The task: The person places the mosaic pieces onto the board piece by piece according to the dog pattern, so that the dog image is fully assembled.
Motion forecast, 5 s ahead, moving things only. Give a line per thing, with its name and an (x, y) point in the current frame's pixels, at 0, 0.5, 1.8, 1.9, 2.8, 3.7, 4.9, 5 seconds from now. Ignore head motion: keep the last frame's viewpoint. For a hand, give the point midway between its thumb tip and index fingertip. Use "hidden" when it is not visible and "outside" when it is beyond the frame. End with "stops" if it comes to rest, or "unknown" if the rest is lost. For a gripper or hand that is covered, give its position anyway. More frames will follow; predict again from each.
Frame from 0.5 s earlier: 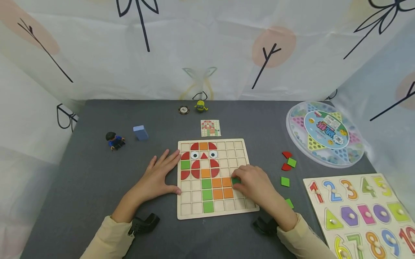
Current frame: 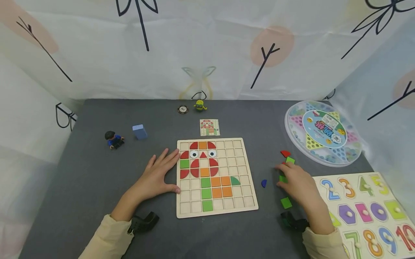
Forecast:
light green square tile: (283, 179) (283, 179) (237, 192) stops
light green square tile: (286, 203) (286, 203) (286, 203) (286, 203) (278, 201) (239, 203) stops
right hand: (271, 177) (278, 180) (231, 194) (233, 195) (272, 203) (234, 206) (283, 152) (284, 152)

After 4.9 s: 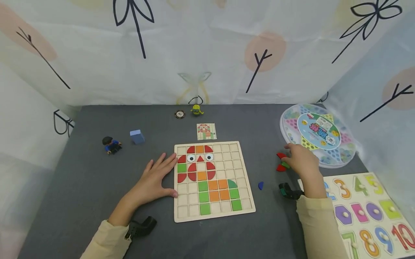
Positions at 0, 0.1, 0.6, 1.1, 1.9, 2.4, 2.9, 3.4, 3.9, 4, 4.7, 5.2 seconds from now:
red quarter-circle tile: (281, 155) (281, 155) (273, 153) (262, 154) (258, 153) (230, 154) (217, 155) stops
light green square tile: (285, 165) (285, 165) (285, 165) (285, 165) (285, 165) (285, 165) (285, 165) (286, 164) (286, 163) (286, 163) (236, 163) (220, 165)
right hand: (279, 154) (279, 154) (269, 155) (257, 154) (252, 154) (225, 155) (213, 158) (255, 160) (281, 164) (283, 163) (234, 163) (218, 165)

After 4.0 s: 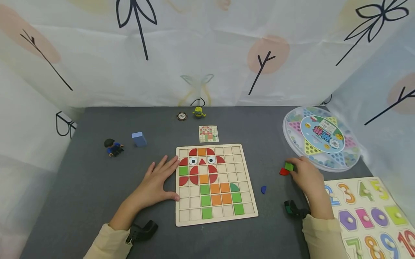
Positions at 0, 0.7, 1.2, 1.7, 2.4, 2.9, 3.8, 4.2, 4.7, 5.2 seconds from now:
light green square tile: (289, 166) (238, 166) (222, 168) stops
red quarter-circle tile: (284, 172) (284, 172) (284, 172) (284, 172) (277, 170) (263, 167) (223, 176) stops
right hand: (286, 166) (237, 166) (221, 168) (274, 167) (273, 170) (259, 170) (219, 180) (219, 180) (246, 175) (260, 190)

